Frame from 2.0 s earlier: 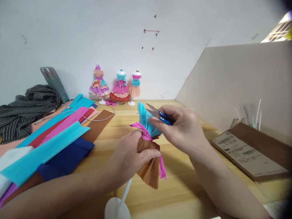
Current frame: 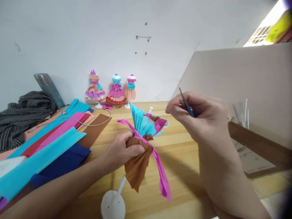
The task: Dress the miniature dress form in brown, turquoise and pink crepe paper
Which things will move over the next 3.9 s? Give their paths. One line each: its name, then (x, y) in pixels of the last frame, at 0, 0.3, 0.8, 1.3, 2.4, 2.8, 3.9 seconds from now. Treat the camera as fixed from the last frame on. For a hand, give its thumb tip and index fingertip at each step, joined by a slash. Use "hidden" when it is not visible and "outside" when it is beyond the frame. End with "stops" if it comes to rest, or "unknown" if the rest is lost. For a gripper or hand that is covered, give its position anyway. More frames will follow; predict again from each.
miniature dress form in brown, turquoise and pink crepe paper: (139, 148) (134, 140) (130, 138) (132, 139) (119, 118) (122, 119) (119, 118)
blue-handled thread snips: (188, 105) (183, 123) (156, 134) (152, 129) (142, 128) (144, 124) (146, 112)
left hand: (147, 147)/(146, 139) (136, 135)/(139, 132) (130, 129)/(133, 128) (136, 135)/(140, 129) (122, 122)/(122, 118) (125, 123)/(125, 121) (124, 120)/(127, 118)
right hand: (168, 108)/(174, 117) (165, 122)/(166, 128) (149, 131)/(141, 135) (143, 126)/(149, 135) (131, 124)/(127, 124) (134, 122)/(131, 114) (137, 116)/(128, 110)

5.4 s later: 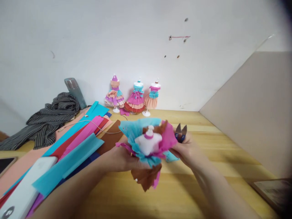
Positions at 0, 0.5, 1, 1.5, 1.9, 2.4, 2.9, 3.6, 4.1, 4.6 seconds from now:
miniature dress form in brown, turquoise and pink crepe paper: (147, 150) (141, 136) (145, 141) (149, 139) (156, 139) (159, 144) (161, 146) (161, 145) (160, 143) (158, 141)
blue-handled thread snips: (180, 135) (161, 145) (162, 142) (185, 132) (186, 124) (182, 126) (184, 128) (185, 130) (182, 127) (182, 127)
left hand: (152, 160)/(152, 146) (146, 135)/(147, 136) (148, 147)/(151, 145) (155, 140)/(154, 133) (160, 139)/(163, 132) (165, 145)/(169, 140) (167, 147)/(170, 142) (166, 150)/(167, 144) (165, 149)/(165, 142) (162, 146)/(161, 139)
right hand: (163, 137)/(158, 137) (148, 142)/(147, 137) (150, 140)/(148, 138) (188, 134)/(172, 128) (188, 127)/(179, 120) (186, 128)/(179, 130) (187, 130)/(180, 132) (187, 133)/(179, 133) (183, 129)/(181, 136) (181, 128)/(183, 136)

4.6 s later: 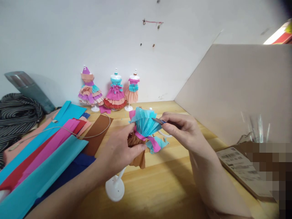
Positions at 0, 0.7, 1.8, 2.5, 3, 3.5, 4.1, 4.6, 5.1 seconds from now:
miniature dress form in brown, turquoise and pink crepe paper: (139, 140) (137, 135) (135, 128) stops
left hand: (144, 145)/(142, 137) (137, 140)/(138, 130) (132, 136)/(131, 123) (133, 136)/(131, 123) (132, 136)/(131, 125) (132, 135)/(130, 122) (132, 135)/(129, 121) (134, 136)/(130, 121) (135, 137)/(131, 122)
right hand: (160, 123)/(163, 131) (161, 124)/(164, 131) (160, 126)/(162, 133) (160, 123)/(161, 134) (161, 120)/(161, 131) (160, 124)/(161, 133) (156, 123)/(161, 133) (155, 124)/(156, 132) (156, 123)/(158, 132)

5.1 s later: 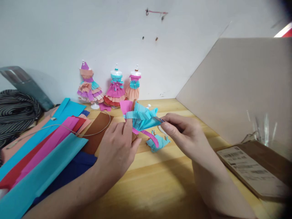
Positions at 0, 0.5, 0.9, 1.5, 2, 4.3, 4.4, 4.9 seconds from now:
miniature dress form in brown, turquoise and pink crepe paper: (136, 126) (136, 126) (136, 127) (136, 124) (138, 123) (131, 156) (127, 152) (126, 148)
blue-handled thread snips: (161, 121) (160, 119) (162, 118) (174, 111) (173, 126) (164, 117) (160, 119) (160, 121)
left hand: (136, 135)/(132, 120) (134, 135)/(133, 121) (134, 136)/(133, 122) (132, 134)/(130, 123) (133, 133)/(132, 121) (122, 151)/(137, 146) (119, 150)/(136, 142) (119, 146)/(137, 138)
right hand: (159, 122)/(161, 132) (159, 121)/(162, 132) (163, 119)/(165, 132) (178, 114)/(166, 121) (154, 129)/(153, 117) (168, 118)/(158, 123) (166, 120)/(157, 127) (161, 122)/(163, 134)

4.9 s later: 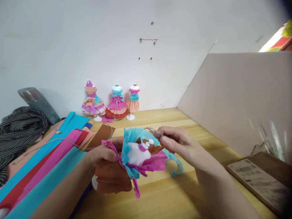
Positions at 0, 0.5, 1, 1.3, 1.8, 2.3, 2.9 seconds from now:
miniature dress form in brown, turquoise and pink crepe paper: (125, 162) (128, 165) (131, 170) (132, 172) (132, 173) (131, 172) (127, 165)
blue-handled thread snips: (157, 135) (160, 135) (160, 139) (160, 141) (159, 141) (158, 140) (168, 136)
left hand: (119, 161)/(136, 152) (122, 161)/(136, 155) (125, 167)/(141, 158) (125, 171)/(141, 158) (123, 171)/(139, 156) (121, 171)/(137, 152) (119, 163)/(131, 152)
right hand: (158, 136)/(162, 148) (160, 139)/(164, 148) (161, 142)/(166, 151) (161, 144)/(164, 152) (158, 144)/(164, 155) (159, 142)/(165, 151) (162, 137)/(173, 142)

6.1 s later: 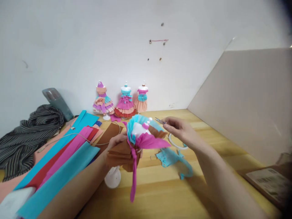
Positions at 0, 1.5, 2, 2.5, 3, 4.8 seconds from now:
miniature dress form in brown, turquoise and pink crepe paper: (131, 146) (130, 131) (126, 156) (137, 200) (141, 213) (135, 196)
blue-handled thread snips: (161, 122) (156, 134) (151, 166) (159, 188) (169, 218) (169, 185)
left hand: (130, 137)/(133, 138) (134, 127)/(134, 127) (124, 141)/(126, 144) (132, 189)/(137, 191) (130, 201)/(133, 205) outside/(146, 213)
right hand: (162, 125)/(163, 127) (145, 135)/(146, 136) (143, 174)/(149, 175) unknown

